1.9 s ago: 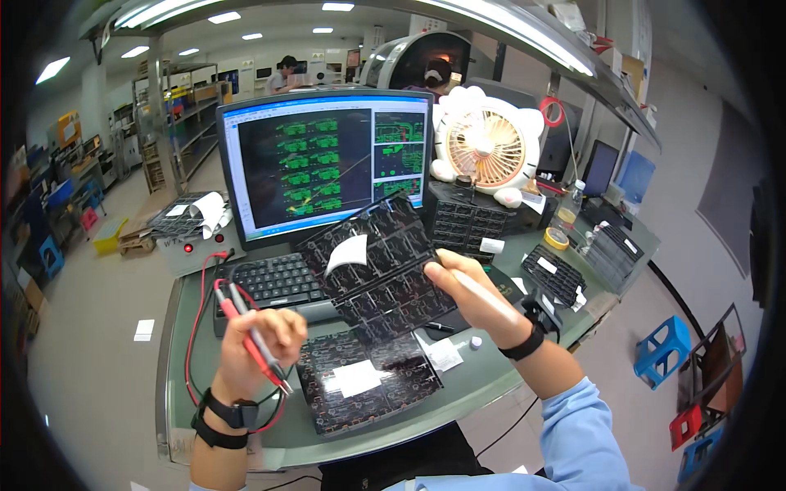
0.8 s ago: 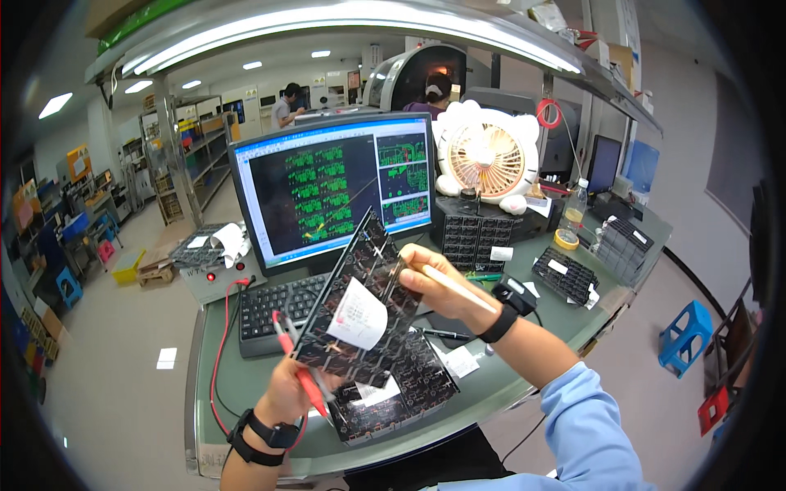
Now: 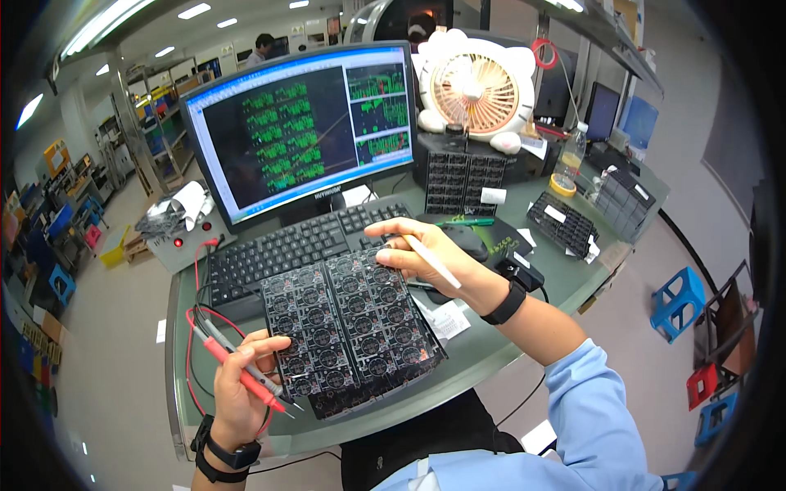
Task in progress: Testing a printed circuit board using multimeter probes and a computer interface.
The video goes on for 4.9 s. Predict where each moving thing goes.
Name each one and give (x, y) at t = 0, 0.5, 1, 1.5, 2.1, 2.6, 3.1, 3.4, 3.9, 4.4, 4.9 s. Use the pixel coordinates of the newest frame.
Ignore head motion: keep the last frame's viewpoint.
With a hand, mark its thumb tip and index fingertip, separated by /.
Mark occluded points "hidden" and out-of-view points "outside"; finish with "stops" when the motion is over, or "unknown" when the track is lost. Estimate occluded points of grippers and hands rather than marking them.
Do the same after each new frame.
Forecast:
black circuit board panel: (348, 319) (362, 342) (366, 335) (365, 337) (364, 337) (367, 342) (366, 344) (366, 344) (366, 344) (366, 333) (259, 318)
red test probe: (243, 376) (257, 335) (288, 318) (310, 335) (318, 349) (332, 352) (325, 348) (328, 345) (334, 348) (310, 326) hidden
gray test probe: (246, 365) (263, 323) (294, 307) (299, 316) (300, 319) (317, 322) (308, 317) (310, 315) (316, 314) (296, 294) (187, 227)
slim white pen-like tool: (431, 260) (404, 298) (409, 298) (409, 300) (405, 298) (411, 296) (464, 248) (463, 258) (343, 301) (402, 280) (372, 265)
left hand: (243, 345)/(279, 338) (252, 299)/(285, 322) (296, 293)/(300, 305) (331, 324)/(337, 322) (351, 344)/(340, 334) (359, 347)/(349, 338) (353, 346)/(343, 334) (354, 343)/(343, 333) (360, 343)/(350, 334) (327, 308)/(343, 315) (196, 251)/(223, 265)
right hand: (378, 254)/(368, 235) (374, 287)/(373, 270) (380, 283)/(382, 268) (377, 284)/(379, 270) (376, 282)/(378, 267) (384, 280)/(386, 266) (442, 220)/(441, 218) (430, 236)/(429, 230) (318, 285)/(315, 282) (378, 271)/(381, 261) (327, 247)/(321, 239)

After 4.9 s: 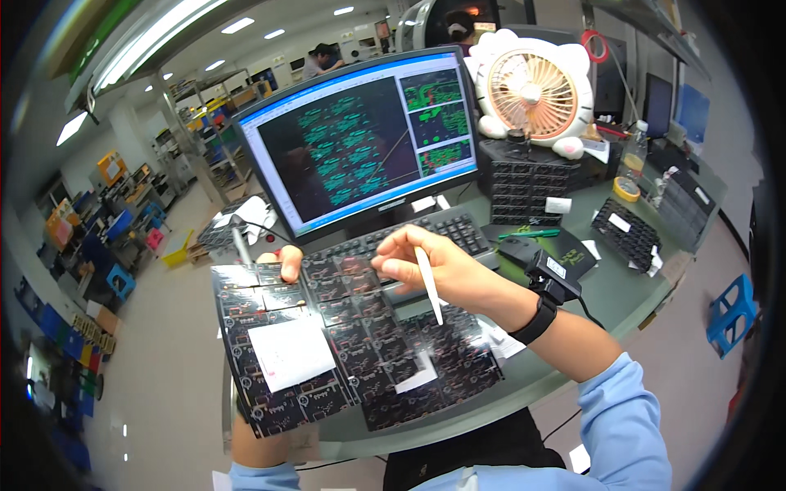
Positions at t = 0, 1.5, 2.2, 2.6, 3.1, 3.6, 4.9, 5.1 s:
black circuit board panel: (313, 334) (418, 331) (422, 332) (420, 331) (419, 329) (420, 330) (397, 311) (295, 281)
red test probe: hidden (313, 347) (313, 347) (313, 347) (313, 347) (314, 347) (302, 340) (268, 330)
gray test probe: (242, 249) (310, 331) (310, 330) (311, 330) (311, 329) (311, 329) (300, 322) (268, 319)
slim white pen-like tool: (429, 282) (488, 291) (492, 284) (496, 283) (495, 284) (494, 285) (503, 278) (448, 298)
left hand: (251, 272)/(279, 284) (323, 330)/(354, 331) stops
right hand: (383, 266)/(378, 256) (449, 279)/(447, 264) (449, 278)/(448, 265) (451, 278)/(448, 262) (451, 277)/(448, 261) (450, 279)/(448, 264) (442, 251)/(429, 245) (404, 268)/(395, 265)

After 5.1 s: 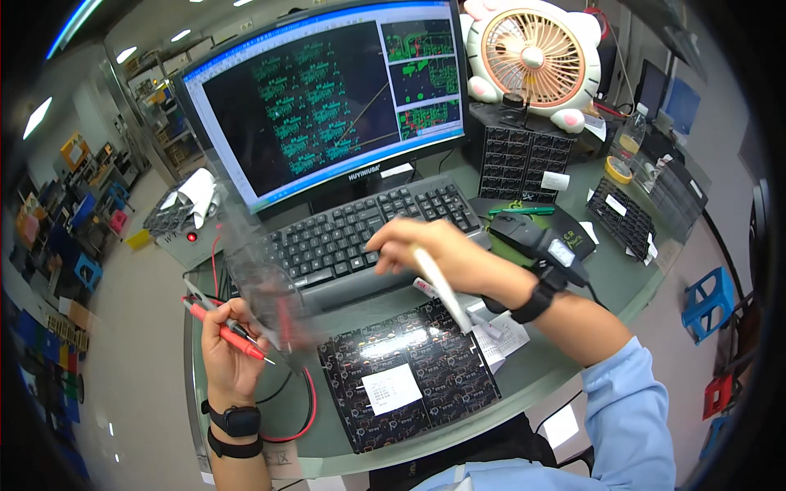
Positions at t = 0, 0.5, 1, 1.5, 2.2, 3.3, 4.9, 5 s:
black circuit board panel: (255, 270) (211, 344) (252, 370) (397, 354) (409, 359) stops
red test probe: (227, 333) (229, 330) (232, 327) (234, 325) (357, 354) (366, 372) (372, 374) (372, 374)
gray test probe: (226, 319) (228, 318) (230, 316) (232, 315) (333, 326) (346, 338) (347, 331) (347, 331)
slim white pen-like tool: (441, 288) (362, 312) (348, 320) (457, 280) (474, 295) (543, 262) (531, 262) (531, 262)
left hand: (221, 307)/(245, 308) (222, 338)/(261, 335) (244, 329)/(321, 323) (227, 293)/(236, 306) (397, 354)/(389, 343) (403, 372)/(390, 362) stops
right hand: (387, 253)/(375, 249) (328, 283)/(319, 277) (281, 312)/(283, 304) (399, 283)/(396, 284) (443, 292)/(433, 267) (522, 247)/(525, 228) (517, 250)/(513, 228) (517, 250)/(513, 228)

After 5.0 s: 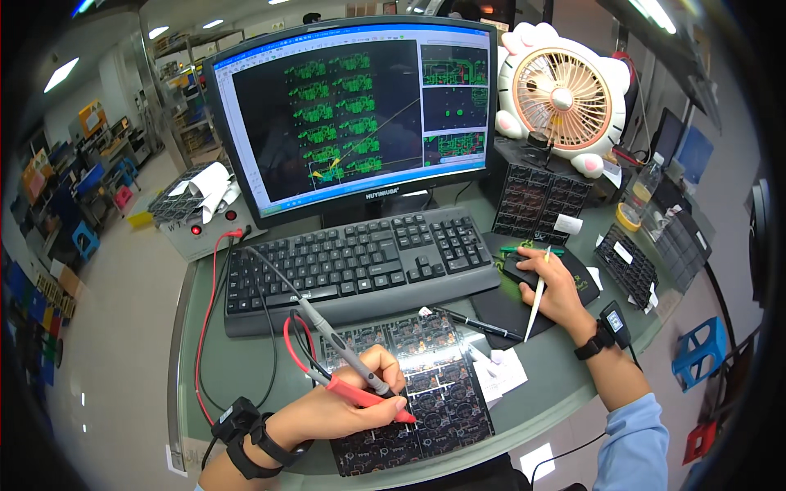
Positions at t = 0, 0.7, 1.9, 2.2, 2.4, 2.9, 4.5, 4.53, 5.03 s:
red test probe: (370, 400) (392, 386) (375, 387) stops
gray test probe: (349, 354) (385, 326) (514, 371) (512, 382) (511, 382) (513, 384) (514, 392) stops
slim white pen-like tool: (537, 302) (471, 395) (531, 412) (522, 420) (519, 422) (518, 424) (508, 435) stops
left hand: (403, 407)/(389, 386) (424, 399)/(419, 374) (413, 402)/(391, 377) (413, 404)/(392, 375) (414, 404)/(392, 375) stops
right hand: (524, 289)/(524, 267) (402, 383)/(391, 347) (467, 403)/(478, 393) (462, 408)/(477, 398) (461, 410)/(475, 398) (460, 412)/(474, 400) (452, 413)/(477, 403) stops

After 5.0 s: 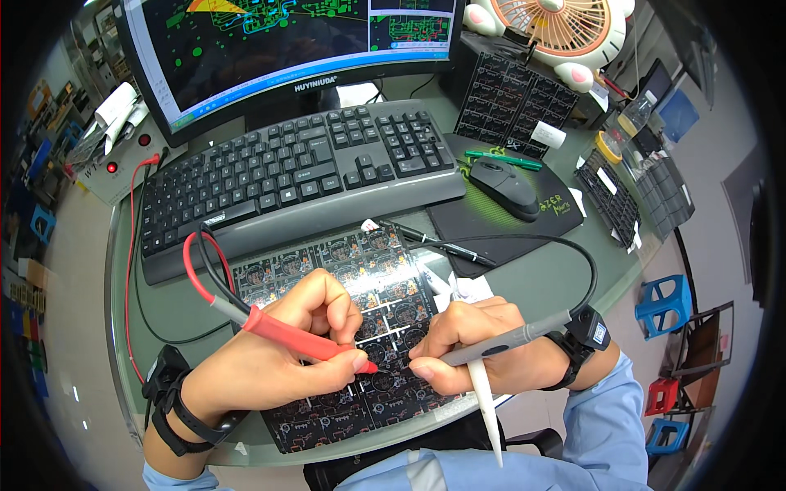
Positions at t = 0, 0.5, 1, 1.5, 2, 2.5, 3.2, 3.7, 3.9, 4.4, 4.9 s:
red test probe: (308, 340) (310, 362) (319, 371) (327, 366) (320, 368) (314, 331) (314, 333) (315, 334) (315, 332) (320, 330) (323, 332)
gray test probe: (491, 345) (495, 362) (484, 360) (482, 354) (488, 360) (499, 356) (491, 357) (489, 354) (487, 354) (475, 352) (474, 348)
slim white pen-like tool: (485, 401) (477, 410) (471, 410) (473, 410) (474, 411) (482, 410) (478, 411) (478, 413) (477, 414) (471, 412) (470, 409)
left hand: (365, 360)/(331, 324) (369, 379)/(340, 340) (368, 379)/(347, 350) (373, 378)/(353, 351) (370, 376)/(351, 345) (369, 359)/(340, 324) (368, 361)/(340, 323) (367, 361)/(341, 324) (368, 360)/(340, 323) (368, 361)/(345, 328) (370, 358)/(345, 327)
right hand: (410, 369)/(443, 354) (406, 382)/(434, 366) (400, 381)/(442, 363) (403, 384)/(439, 363) (403, 381)/(435, 361) (405, 384)/(441, 368) (403, 385)/(435, 370) (399, 388)/(434, 369) (401, 388)/(432, 369) (399, 387)/(427, 369) (400, 384)/(429, 363)

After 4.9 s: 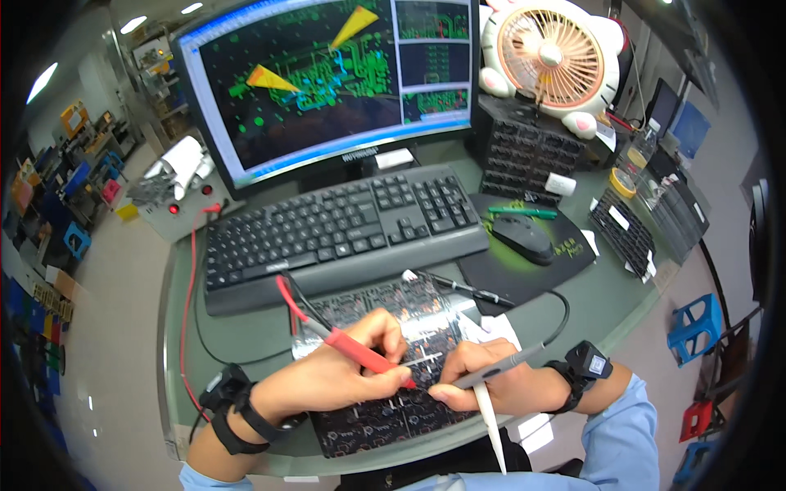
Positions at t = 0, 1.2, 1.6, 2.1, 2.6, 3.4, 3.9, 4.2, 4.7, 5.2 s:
red test probe: (368, 357) (358, 360) (359, 356) (358, 361) (356, 367) (358, 357) (350, 344) (304, 333) (325, 368) (334, 387)
gray test probe: (493, 369) (509, 346) (510, 335) (510, 339) (513, 350) (358, 310) (342, 297) (300, 284) (341, 345) (354, 360)
slim white pen-like tool: (489, 421) (522, 402) (522, 398) (522, 402) (524, 406) (525, 307) (486, 334) (570, 312) (488, 389) (502, 403)
white paint marker: (468, 324) (468, 324) (468, 324) (468, 324) (468, 324) (468, 324) (458, 293) (502, 275) (458, 324) (466, 344)
left hand: (406, 378)/(387, 353) (399, 383)/(379, 352) (405, 374)/(378, 352) (398, 382)/(379, 353) (401, 384)/(378, 356) (402, 373)/(396, 346) (396, 356)/(382, 339) (312, 293)/(334, 351) (375, 384)/(383, 424) (393, 411)/(388, 447)
right hand: (430, 400)/(455, 384) (453, 376)/(472, 369) (451, 369)/(475, 366) (452, 374)/(473, 369) (454, 381)/(477, 377) (472, 260)/(476, 265) (477, 315)/(473, 286) (508, 304)/(492, 269) (409, 365)/(426, 338) (425, 372)/(439, 351)

